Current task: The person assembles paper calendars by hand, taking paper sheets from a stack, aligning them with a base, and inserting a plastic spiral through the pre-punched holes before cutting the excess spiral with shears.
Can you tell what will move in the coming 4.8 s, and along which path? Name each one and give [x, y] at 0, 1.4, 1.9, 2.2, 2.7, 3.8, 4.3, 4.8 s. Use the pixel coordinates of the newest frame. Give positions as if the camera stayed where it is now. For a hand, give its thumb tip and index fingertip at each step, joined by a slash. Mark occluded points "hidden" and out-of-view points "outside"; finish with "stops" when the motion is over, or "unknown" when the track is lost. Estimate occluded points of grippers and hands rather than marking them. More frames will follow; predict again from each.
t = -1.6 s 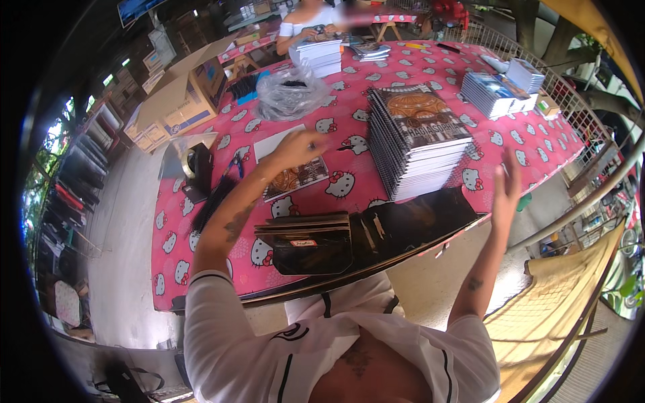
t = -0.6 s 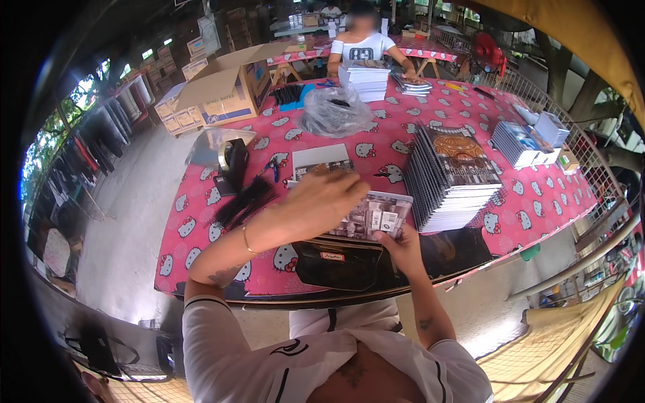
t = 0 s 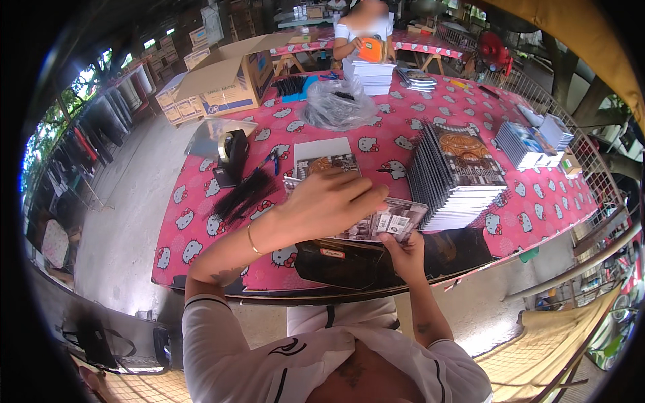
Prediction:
spiral notebook with brown and orange cover: [383, 221] [368, 228] [368, 229] [370, 227] [383, 227] [351, 229] [359, 232] [354, 233]
black plastic spiral coil: hidden [286, 206] [289, 221] [296, 219] [310, 219] [345, 222] [354, 228] [351, 230]
left hand: [374, 213]/[377, 194] [281, 211]/[281, 207] [297, 225]/[295, 218] [303, 225]/[300, 217] [326, 247]/[310, 217] [346, 260]/[338, 220] [351, 251]/[342, 209] [353, 250]/[341, 207]
right hand: [379, 236]/[379, 225] [313, 224]/[313, 216] [312, 223]/[316, 221] [316, 224]/[317, 215] [331, 222]/[330, 219] [356, 232]/[353, 219] [375, 242]/[377, 226] [357, 240]/[364, 226]

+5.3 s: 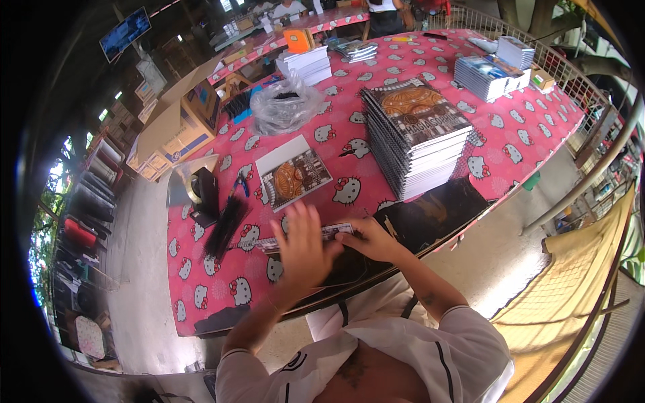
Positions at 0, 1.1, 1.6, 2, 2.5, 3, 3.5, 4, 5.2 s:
spiral notebook with brown and orange cover: [324, 234] [297, 241] [316, 190] [423, 104] [422, 110] [416, 106] stops
spiral notebook with brown and orange cover: [294, 175] [294, 175] [294, 175] [294, 175] [294, 175] [294, 175] [294, 176] [291, 186] [278, 192]
black plastic spiral coil: [312, 233] [296, 236] [272, 185] [454, 91] hidden hidden hidden hidden hidden
left hand: [343, 247]/[313, 212] [335, 231]/[331, 225] [294, 201]/[287, 181] [409, 67]/[401, 39] [422, 89]/[405, 80] [341, 88]/[337, 82] [286, 155]/[274, 150] [287, 174]/[279, 172] [246, 200]/[233, 181]
right hand: [340, 238]/[333, 224] [351, 230]/[346, 224] [334, 260]/[338, 207] [447, 99]/[442, 74] [444, 107]/[444, 96] [424, 127]/[427, 117] [321, 217]/[312, 206] [317, 222]/[310, 204] [330, 180]/[320, 165]

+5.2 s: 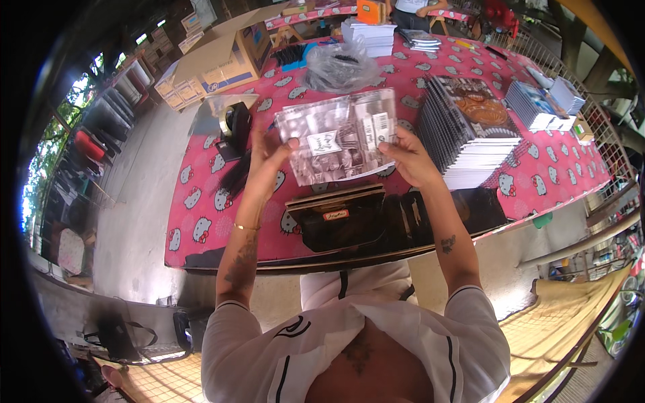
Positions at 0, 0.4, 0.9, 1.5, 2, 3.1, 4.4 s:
spiral notebook with brown and orange cover: [339, 137] [351, 188] [349, 192] [353, 191] [370, 190] [351, 191] [341, 192]
black plastic spiral coil: hidden hidden hidden [269, 168] [291, 198] [306, 187] [334, 187]
left hand: [292, 139]/[281, 117] [311, 187]/[294, 150] [303, 203]/[291, 187] [280, 171]/[278, 166] [297, 202]/[296, 195] [306, 191]/[302, 187] [342, 213]/[323, 176]
right hand: [380, 146]/[374, 130] [384, 192]/[383, 168] [371, 199]/[382, 172] [335, 197]/[331, 182] [313, 193]/[315, 189] [327, 193]/[329, 190] [356, 199]/[352, 177]

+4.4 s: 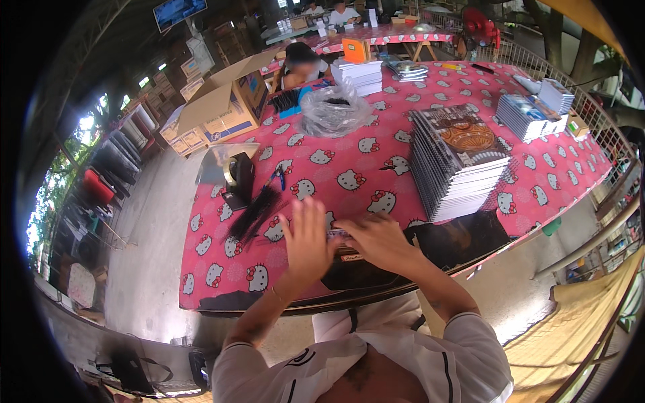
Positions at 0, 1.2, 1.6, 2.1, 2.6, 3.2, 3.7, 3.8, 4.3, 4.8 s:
spiral notebook with brown and orange cover: [341, 236] [329, 243] [341, 239] [332, 241] [330, 237] [457, 134] [474, 137] hidden hidden hidden
black slotted binding stand: [355, 265] [355, 265] [355, 265] [355, 265] [355, 265] [355, 265] [350, 251] [334, 219] [304, 160] [304, 160]
blue-handled shears: [278, 177] [278, 177] [278, 177] [278, 177] [278, 177] [278, 177] [278, 177] [278, 177] [284, 185] [260, 150]
black plastic spiral coil: [333, 232] [334, 236] [341, 235] [340, 237] [338, 233] [430, 138] hidden hidden hidden hidden
left hand: [343, 255]/[322, 222] [364, 264]/[354, 225] [374, 259]/[359, 217] [369, 241]/[365, 226] [359, 236]/[357, 225] [435, 149]/[455, 142] [353, 238]/[355, 220] [339, 204]/[335, 189] [283, 170]/[274, 167] [244, 144]/[258, 142]
right hand: [354, 241]/[347, 222] [366, 243]/[361, 230] [366, 243]/[361, 231] [385, 239]/[377, 227] [377, 229]/[380, 222] [497, 161]/[505, 147] [499, 179]/[485, 183] unknown

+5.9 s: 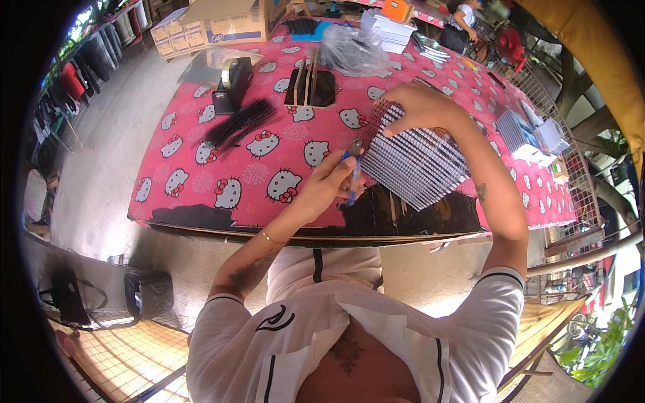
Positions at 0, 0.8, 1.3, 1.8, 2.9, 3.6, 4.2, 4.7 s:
blue-handled shears: [353, 171] [386, 146] [386, 148] [383, 153] [378, 161] [376, 158] [373, 164] [371, 168]
left hand: [352, 159]/[362, 154] [390, 122]/[394, 135] [384, 125]/[389, 138] [382, 133]/[384, 147] [379, 143]/[382, 154] [377, 139]/[381, 150] [377, 145]/[380, 156] [377, 151]/[377, 162]
right hand: [388, 127]/[380, 102] [374, 101]/[376, 95] [373, 108]/[373, 101] [363, 100]/[366, 94] [366, 113]/[375, 106] [365, 121]/[375, 112] [366, 130]/[373, 117] [367, 131]/[370, 121]

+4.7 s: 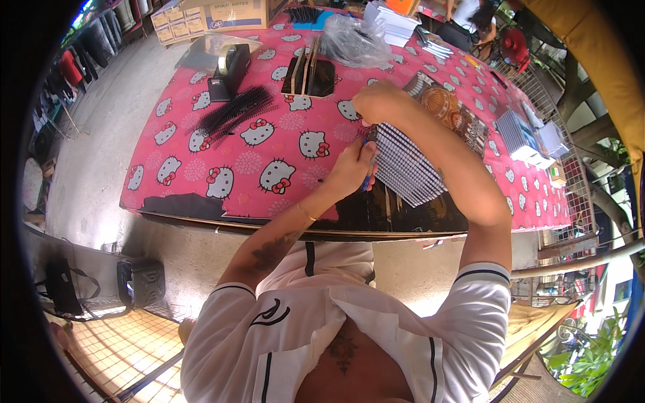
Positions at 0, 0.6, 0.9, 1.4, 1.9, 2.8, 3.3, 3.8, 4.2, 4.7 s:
blue-handled shears: [368, 161] [368, 167] [367, 166] [365, 173] [365, 176] [363, 179] [363, 181] [361, 182] stops
left hand: [374, 144]/[374, 155] [369, 147]/[371, 160] [368, 147]/[368, 159] [365, 154]/[368, 165] [365, 158]/[367, 168] [363, 162]/[365, 173] [361, 163]/[364, 173] [360, 164]/[365, 174] [358, 165]/[363, 177] [356, 165]/[360, 179]
right hand: [365, 123]/[368, 113] [369, 122]/[364, 119] [356, 116]/[358, 116] [361, 123]/[356, 120] [359, 128]/[353, 124] [353, 131]/[350, 128] [353, 134]/[349, 132] [352, 140]/[348, 138] [351, 140]/[347, 138] [348, 145]/[346, 143]

